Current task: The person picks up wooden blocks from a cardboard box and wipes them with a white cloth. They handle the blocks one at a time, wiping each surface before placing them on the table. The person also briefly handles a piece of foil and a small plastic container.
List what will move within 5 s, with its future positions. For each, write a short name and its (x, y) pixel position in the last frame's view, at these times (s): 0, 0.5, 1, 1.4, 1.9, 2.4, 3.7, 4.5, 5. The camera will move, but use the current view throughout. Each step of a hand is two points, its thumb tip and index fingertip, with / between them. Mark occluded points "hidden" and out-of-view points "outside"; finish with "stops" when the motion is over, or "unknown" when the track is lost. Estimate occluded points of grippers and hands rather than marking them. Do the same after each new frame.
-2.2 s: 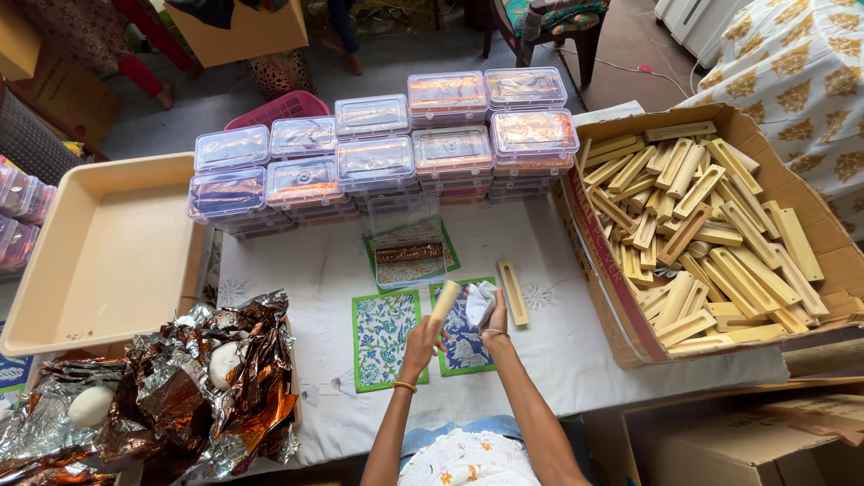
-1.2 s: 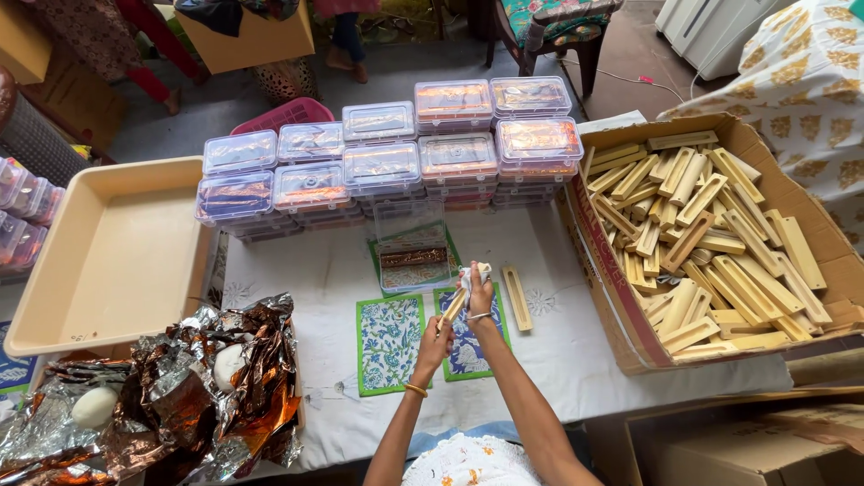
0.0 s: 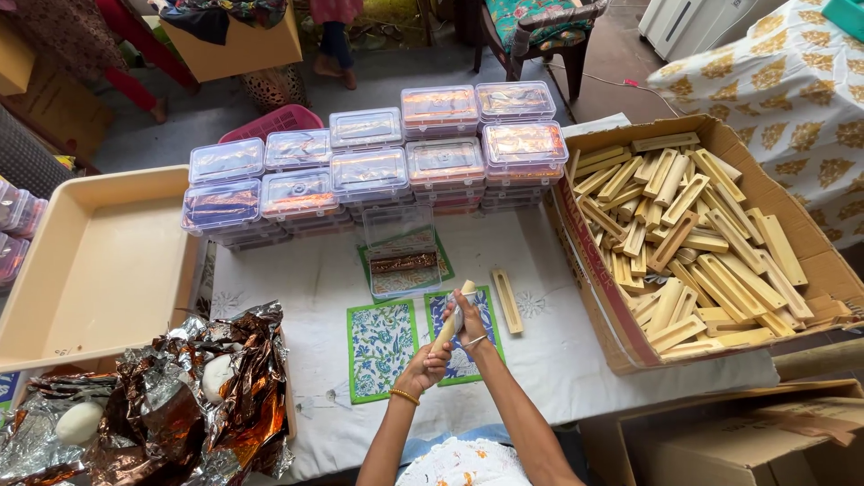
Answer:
slotted wooden block: (452, 319) (453, 323) (460, 317) (455, 316) (456, 319) (451, 322) (436, 332) (426, 335) (433, 337)
white cloth: (459, 313) (469, 293) (458, 312) (471, 299) (452, 315) (465, 295) (446, 341) stops
left hand: (443, 336)/(446, 344) (443, 334)/(446, 343) (446, 326)/(455, 345) (442, 330)/(431, 340) (442, 328)/(446, 343) (441, 335)/(445, 348) (436, 331)/(429, 314) (416, 327)/(408, 331) (430, 331)/(420, 327)
right hand: (458, 291)/(454, 294) (468, 277)/(465, 281) (450, 291)/(457, 294) (463, 281)/(465, 285) (450, 288)/(450, 300) (461, 273)/(463, 280) (429, 353)/(436, 340) (449, 337)/(447, 326) (440, 355)/(444, 340)

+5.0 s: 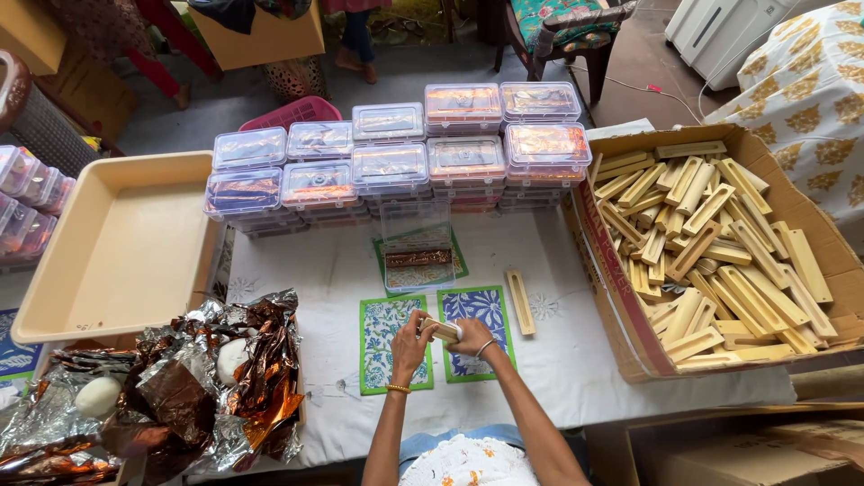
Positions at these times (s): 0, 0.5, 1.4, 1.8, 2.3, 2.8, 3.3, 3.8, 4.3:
slotted wooden block: (441, 331) (439, 330) (428, 321) (457, 326) (437, 322) (447, 327) (454, 331) (462, 324) (457, 307)
white cloth: (455, 332) (449, 331) (446, 322) (433, 321) (467, 305) (475, 307) (485, 312) (488, 293) (455, 308)
left hand: (438, 324)/(429, 320) (438, 323)/(429, 323) (416, 314)/(413, 315) (434, 316)/(427, 321) (412, 317)/(414, 324) (431, 328)/(435, 339) (439, 333)/(441, 345) (443, 331)/(443, 351) (446, 327)/(446, 348)
right hand: (447, 349)/(451, 335) (448, 350)/(456, 332) (440, 330)/(441, 315) (437, 329)/(438, 314) (454, 300)/(463, 315) (466, 303)/(465, 300) (477, 303)/(476, 305) (502, 284)/(489, 288) (452, 303)/(451, 303)

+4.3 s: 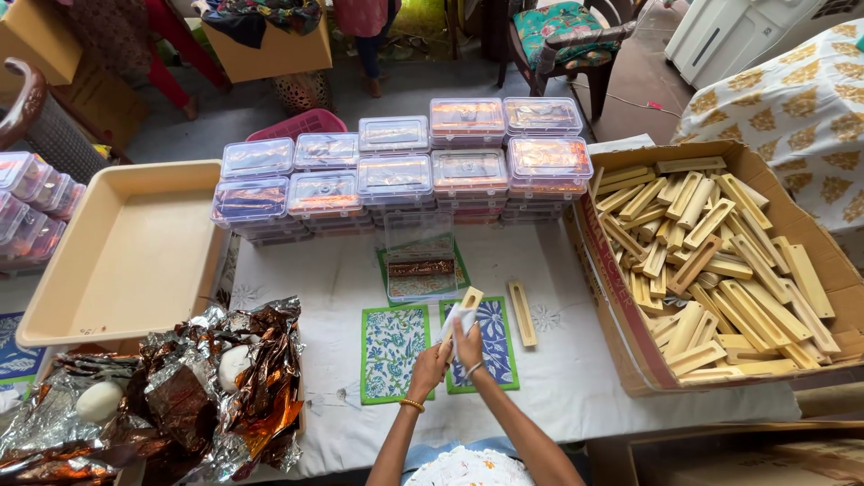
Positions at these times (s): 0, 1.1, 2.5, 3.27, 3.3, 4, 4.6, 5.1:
slotted wooden block: (459, 319) (457, 319) (459, 330) (454, 333) (454, 333) (368, 324) stops
slotted wooden block: (522, 313) (522, 313) (522, 313) (522, 313) (522, 313) (520, 307) (456, 332) (461, 343)
white cloth: (458, 320) (485, 294) (450, 348) (440, 348) (439, 348) (521, 303) (466, 329) (481, 320)
left hand: (448, 339)/(448, 360) (443, 339)/(448, 333) (434, 332)/(439, 332) (430, 333)/(436, 335) (428, 333)/(434, 334) (379, 347)/(364, 336) (451, 345)/(445, 330) (452, 353)/(451, 346)
right hand: (454, 314)/(454, 315) (485, 301)/(495, 286) (457, 349)/(446, 337) (446, 350)/(439, 338) (443, 351)/(436, 339) (511, 318)/(526, 298) (459, 336)/(467, 325) (487, 325)/(488, 313)

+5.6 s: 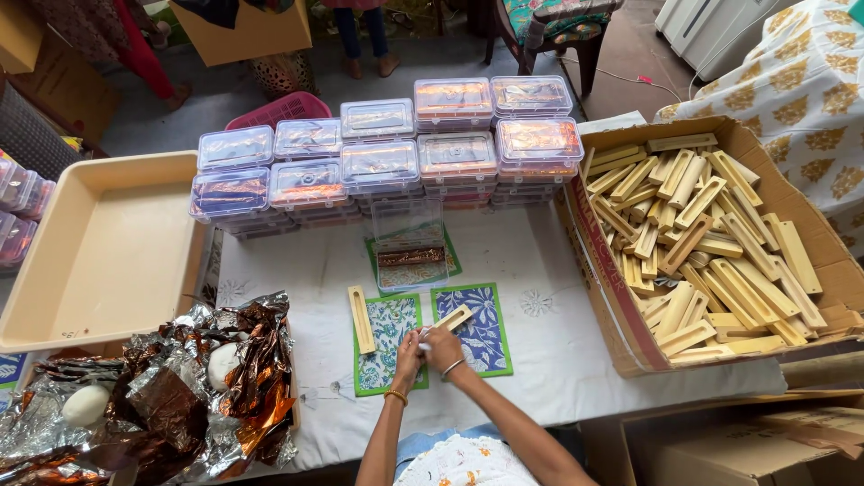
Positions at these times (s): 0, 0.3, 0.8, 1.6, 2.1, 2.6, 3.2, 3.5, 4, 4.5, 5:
white cloth: (427, 343) (443, 331) (430, 338) (429, 338) (464, 316) (459, 324) (435, 337) (425, 328) (455, 308) (431, 325) (466, 298)
left hand: (416, 329)/(426, 324) (421, 334)/(425, 326) (433, 344)/(429, 324) (429, 339)/(427, 322) (430, 338)/(429, 323) (429, 335)/(430, 323) (419, 332)/(426, 324) (419, 332)/(424, 326) (417, 332)/(425, 324) (416, 331)/(426, 330) (430, 340)/(425, 326)
right hand: (426, 342)/(422, 335) (447, 332)/(437, 328) (435, 342)/(436, 337) (435, 340)/(436, 337) (463, 320)/(460, 319) (466, 324)/(457, 319) (439, 338)/(436, 327) (432, 343)/(416, 327) (461, 334)/(446, 304) (433, 352)/(420, 328) (473, 313)/(466, 296)

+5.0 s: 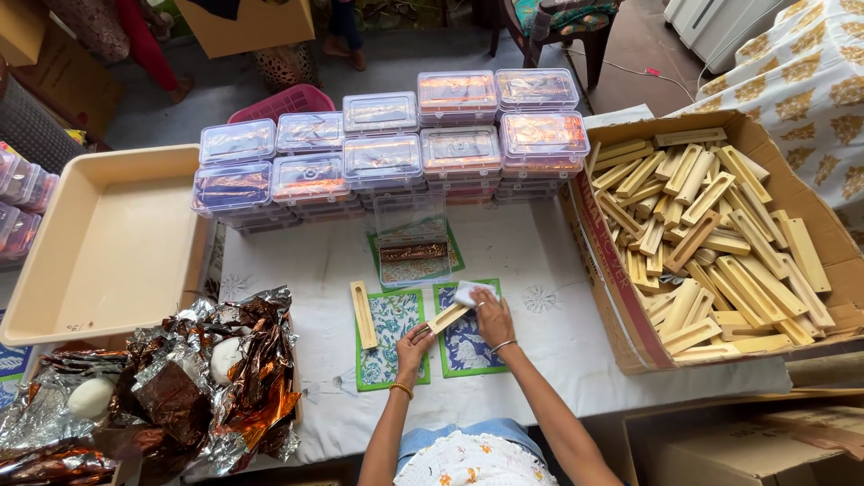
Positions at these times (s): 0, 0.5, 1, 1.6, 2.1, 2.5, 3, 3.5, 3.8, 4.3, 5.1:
white cloth: (470, 293) (423, 327) (466, 299) (456, 312) (423, 322) (466, 302) (423, 323) (477, 286) (437, 323) (456, 316) (458, 312)
left hand: (433, 334)/(428, 321) (408, 321)/(425, 323) (410, 321)/(429, 324) (408, 322)/(426, 323) (402, 320)/(420, 318) (408, 323)/(425, 324) (403, 321)/(417, 318) (426, 335)/(426, 321) (425, 336)/(423, 325) (424, 337)/(425, 325) (425, 344)/(425, 321)
right hand: (477, 308)/(470, 291) (426, 341)/(422, 321) (466, 311)/(456, 291) (453, 326)/(440, 305) (417, 342)/(408, 319) (459, 317)/(449, 296) (418, 345)/(403, 322) (482, 292)/(472, 276) (434, 331)/(426, 314) (454, 325)/(443, 308) (466, 322)/(451, 302)

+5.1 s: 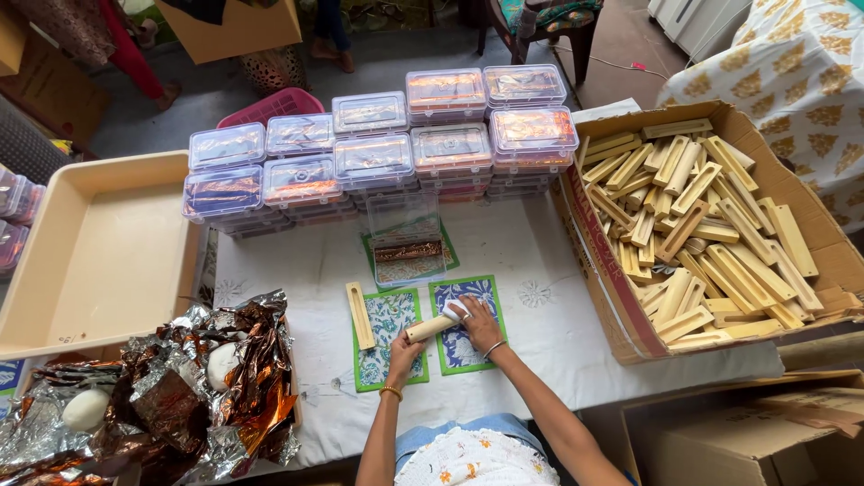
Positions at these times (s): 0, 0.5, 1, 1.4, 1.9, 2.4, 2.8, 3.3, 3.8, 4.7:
slotted wooden block: (437, 324) (447, 321) (441, 321) (449, 321) (443, 320) (437, 324) (448, 340) (439, 327) (454, 331) (438, 304)
white cloth: (456, 311) (422, 321) (458, 306) (410, 327) (426, 321) (459, 308) (455, 313) (429, 332) (462, 297) (427, 318)
left hand: (423, 343)/(424, 321) (423, 332)/(423, 326) (423, 332)/(424, 331) (421, 336)/(420, 337) (423, 334)/(423, 333) (421, 336)/(423, 330) (446, 358)/(439, 350) (441, 340)/(439, 334) (454, 344)/(447, 334) (436, 329)/(432, 322)
right hand: (464, 320)/(449, 300) (428, 335)/(411, 315) (454, 318)/(444, 301) (417, 340)/(405, 320) (434, 334)/(420, 316) (468, 322)/(450, 304) (472, 325)/(449, 308) (434, 339)/(424, 322) (467, 289)/(463, 294) (437, 317)/(432, 305)

